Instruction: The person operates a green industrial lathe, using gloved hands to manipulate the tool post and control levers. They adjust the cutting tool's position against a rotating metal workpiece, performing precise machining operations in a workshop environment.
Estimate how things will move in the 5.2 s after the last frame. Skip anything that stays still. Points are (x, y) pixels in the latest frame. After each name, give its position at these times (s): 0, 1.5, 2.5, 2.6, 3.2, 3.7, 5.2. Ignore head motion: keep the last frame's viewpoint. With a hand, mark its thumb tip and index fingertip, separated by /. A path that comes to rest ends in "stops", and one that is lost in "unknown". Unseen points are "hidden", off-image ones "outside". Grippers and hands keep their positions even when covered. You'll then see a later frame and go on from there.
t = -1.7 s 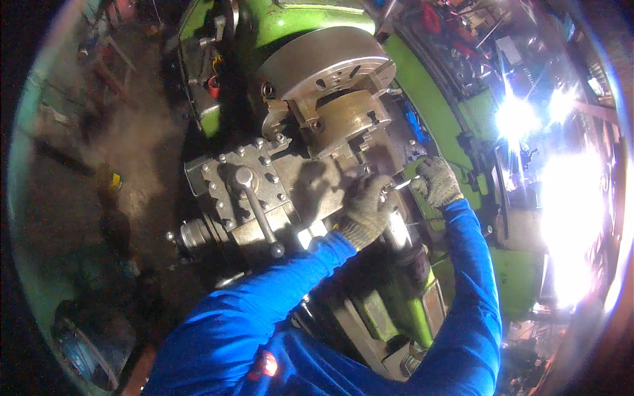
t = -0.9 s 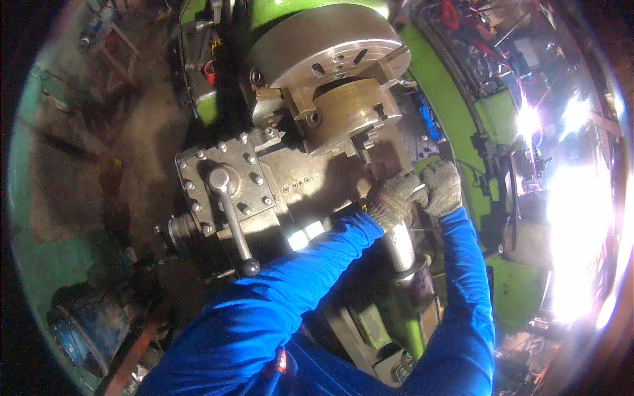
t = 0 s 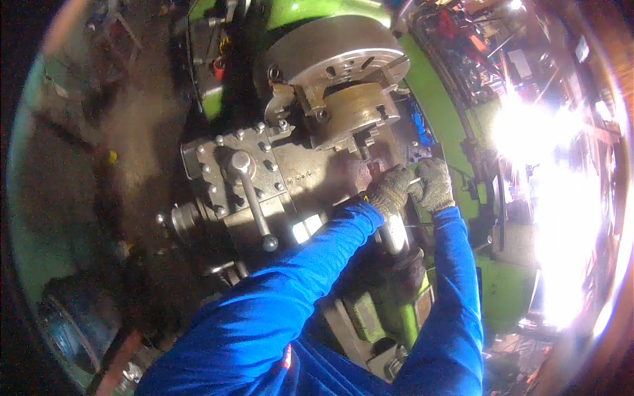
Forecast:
silver L-shaped socket wrench: (415, 181) (388, 172) (402, 172) (401, 179) (393, 191) (397, 196) (388, 209)
left hand: (409, 188)/(408, 181) (284, 226)/(281, 219) (289, 226)/(283, 221) (290, 227)/(284, 222) (288, 225)/(282, 218) (300, 231)/(296, 226) (378, 199)/(388, 185)
right hand: (403, 188)/(416, 170) (403, 178)/(405, 175) (406, 184)/(407, 185) (404, 194)/(404, 195) (382, 208)/(394, 203) (392, 208)/(391, 210) (381, 223)/(383, 215)

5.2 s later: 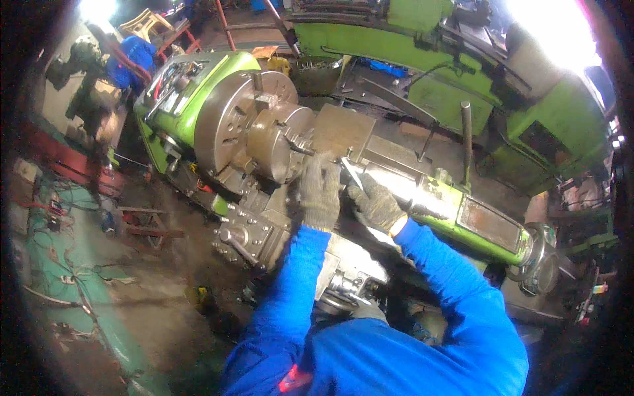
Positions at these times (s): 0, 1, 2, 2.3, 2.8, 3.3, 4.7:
silver L-shaped socket wrench: (353, 174) (364, 182) (362, 166) (357, 163) hidden hidden (428, 173)
left hand: (340, 175)/(334, 160) (365, 188)/(353, 162) (360, 162)/(348, 156) (356, 161)/(355, 152) (342, 240)/(332, 221) (343, 259)/(339, 250) (342, 165)/(331, 153)
right hand: (355, 190)/(356, 181) (419, 190)/(417, 182) (416, 130)/(419, 128) (357, 168)/(365, 159) (355, 150)/(360, 144) (360, 119)/(373, 120) (429, 179)/(435, 175)

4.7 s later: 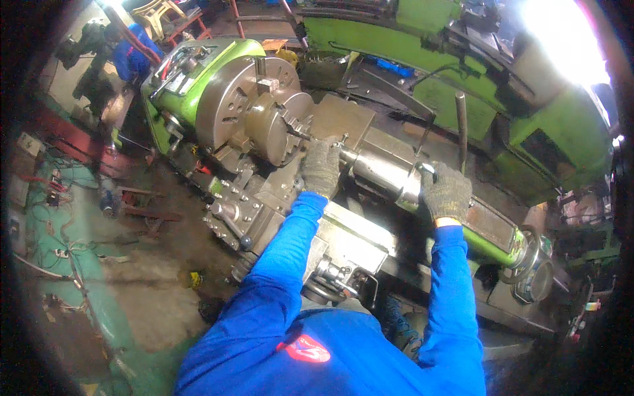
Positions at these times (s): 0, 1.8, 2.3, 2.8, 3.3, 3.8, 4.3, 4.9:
silver L-shaped socket wrench: (427, 167) (434, 168) (432, 168) (424, 165) (427, 167) (443, 162) hidden hidden
left hand: (343, 151)/(334, 139) (344, 149)/(343, 143) (341, 146)/(339, 142) (338, 140)/(324, 141) (338, 178)/(332, 158) (340, 170)/(335, 170) (338, 190)/(337, 179) (360, 171)/(357, 168)
right hand: (427, 172)/(434, 170) (430, 173)/(441, 170) (428, 171)/(438, 173) (426, 173)/(432, 172) (431, 173)/(435, 170) (440, 167)/(446, 166) (339, 207)/(340, 191) (357, 191)/(367, 186)

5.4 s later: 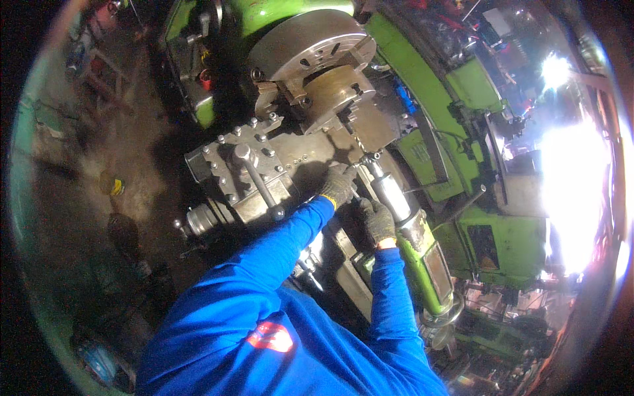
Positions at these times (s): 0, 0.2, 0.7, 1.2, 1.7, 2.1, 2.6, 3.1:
silver L-shaped socket wrench: (357, 196) (357, 195) (356, 194) (355, 194) (359, 168) (352, 184) (383, 181) hidden
left hand: (354, 167)/(354, 171) (354, 170)/(353, 173) (351, 166)/(345, 168) (360, 165)/(358, 173) (349, 161)/(353, 169) (350, 169)/(349, 174) (313, 195)/(309, 184) (292, 222)/(288, 217)
right hand: (362, 200)/(365, 202) (363, 199)/(367, 200) (344, 197)/(340, 196) (348, 207)/(351, 205) (358, 186)/(357, 182) (350, 201)/(354, 191) (379, 196)/(370, 174) (394, 152)/(399, 151)

